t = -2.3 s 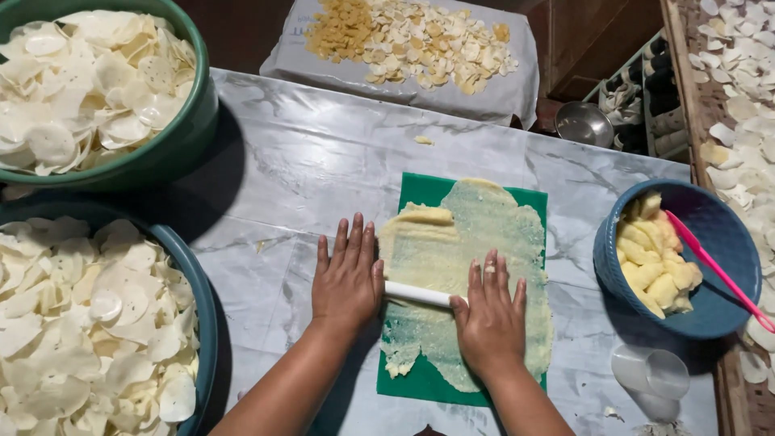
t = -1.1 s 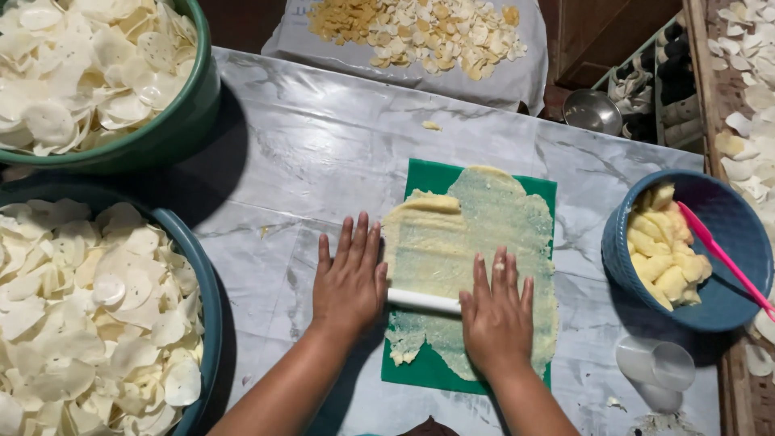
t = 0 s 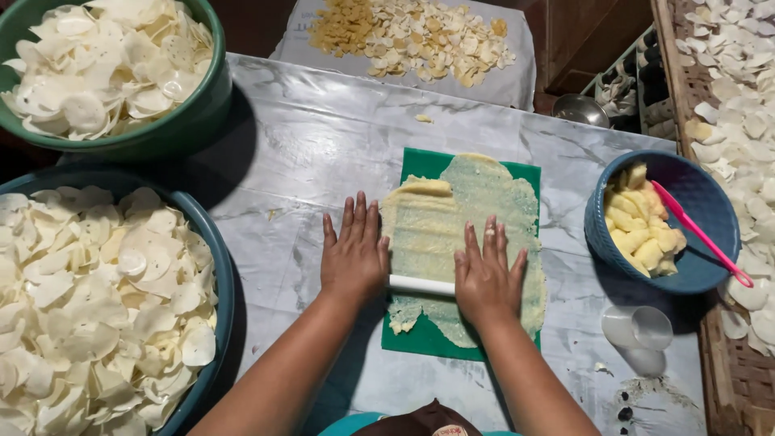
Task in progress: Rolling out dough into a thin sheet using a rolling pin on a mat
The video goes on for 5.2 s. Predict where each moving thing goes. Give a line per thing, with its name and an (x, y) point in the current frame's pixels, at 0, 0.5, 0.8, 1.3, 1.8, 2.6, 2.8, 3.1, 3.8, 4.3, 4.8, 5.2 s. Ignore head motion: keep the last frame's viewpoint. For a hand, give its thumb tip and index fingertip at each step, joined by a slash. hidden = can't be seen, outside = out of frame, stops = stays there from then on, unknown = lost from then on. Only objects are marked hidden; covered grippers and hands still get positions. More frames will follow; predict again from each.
white rolling pin: (421, 286) (421, 287) (416, 320) (427, 292) (424, 206) (417, 221) (423, 206) (427, 191) (428, 189) (427, 179) (429, 161) (426, 160)
left hand: (389, 237)/(374, 204) (389, 240)/(371, 207) (376, 303)/(360, 269) (371, 290)/(378, 280) (387, 176)/(370, 154) (390, 212)/(392, 200) (391, 211)/(389, 198) (402, 190)/(393, 163) (401, 172)/(387, 148) (402, 146)/(386, 125) (404, 131)/(389, 111) (401, 125)/(390, 106)
right hand: (456, 252)/(468, 225) (452, 254)/(469, 227) (450, 327)/(459, 289) (497, 318)/(480, 292) (461, 190)/(479, 162) (458, 242)/(450, 221) (463, 223)/(457, 201) (453, 207)/(466, 175) (450, 197)/(470, 169) (449, 190)/(465, 177) (460, 175)/(462, 146) (447, 155)/(466, 133)

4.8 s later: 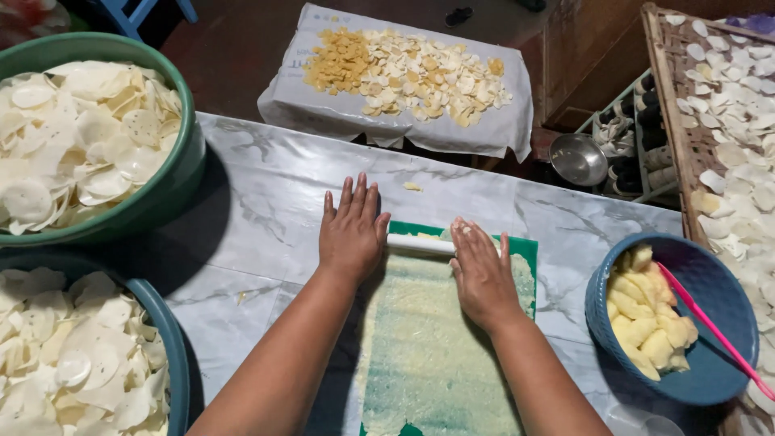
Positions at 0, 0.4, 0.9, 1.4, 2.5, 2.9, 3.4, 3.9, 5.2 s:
white rolling pin: (418, 243) (415, 240) (414, 264) (414, 240) (413, 263) (410, 280) (404, 311) (414, 251) (416, 232)
left hand: (390, 213)/(375, 187) (388, 205)/(377, 180) (382, 259)/(366, 226) (390, 205)/(372, 179) (381, 249)/(369, 225) (381, 231)/(363, 200) (367, 324)/(358, 283) (391, 191)/(375, 164) (387, 192)/(373, 165)
right hand: (452, 260)/(453, 228) (437, 237)/(458, 210) (435, 289)/(463, 251) (439, 228)/(464, 197) (447, 279)/(455, 253) (439, 244)/(465, 215) (425, 351)/(446, 304) (432, 219)/(455, 187) (443, 211)/(466, 186)

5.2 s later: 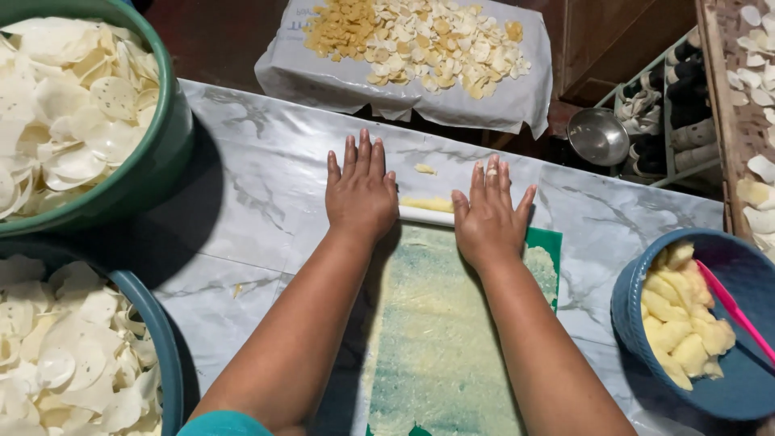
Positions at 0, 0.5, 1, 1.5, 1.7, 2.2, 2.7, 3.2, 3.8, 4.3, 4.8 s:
white rolling pin: (424, 216) (420, 216) (418, 215) (442, 234) (439, 227) (397, 248) (352, 370) (382, 422) (409, 433) outside (415, 427)
small strip of yellow dough: (426, 203) (427, 202) (427, 198) (588, 305) (597, 385) outside (425, 418) outside outside outside hidden
left hand: (393, 172)/(378, 143) (397, 177)/(382, 148) (396, 175)/(383, 143) (410, 239)/(387, 217) (381, 225)/(383, 213) (335, 279)/(332, 265) (297, 407)/(289, 397) outside/(316, 427) (358, 434)/(390, 403) outside/(373, 388) (379, 423)/(373, 372)
right hand: (453, 193)/(478, 167) (447, 212)/(448, 201) (442, 197)/(441, 198) (610, 309)/(597, 291) (603, 398)/(596, 371) outside (423, 430)/(428, 404) outside/(488, 427) outside/(462, 410) outside/(467, 412) outside/(466, 396)

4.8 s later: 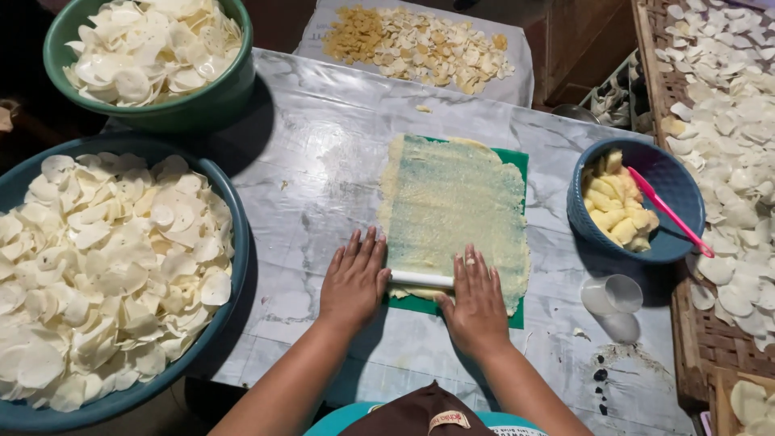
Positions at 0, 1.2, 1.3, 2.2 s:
white rolling pin: (415, 279) (408, 305) (407, 303) (424, 255)
left hand: (388, 271)/(383, 239) (375, 308)/(377, 284) (361, 300)/(373, 287) (399, 223)/(395, 194)
right hand: (436, 295)/(456, 258) (458, 325)/(447, 293) (465, 326)/(448, 299) (452, 234)/(471, 211)

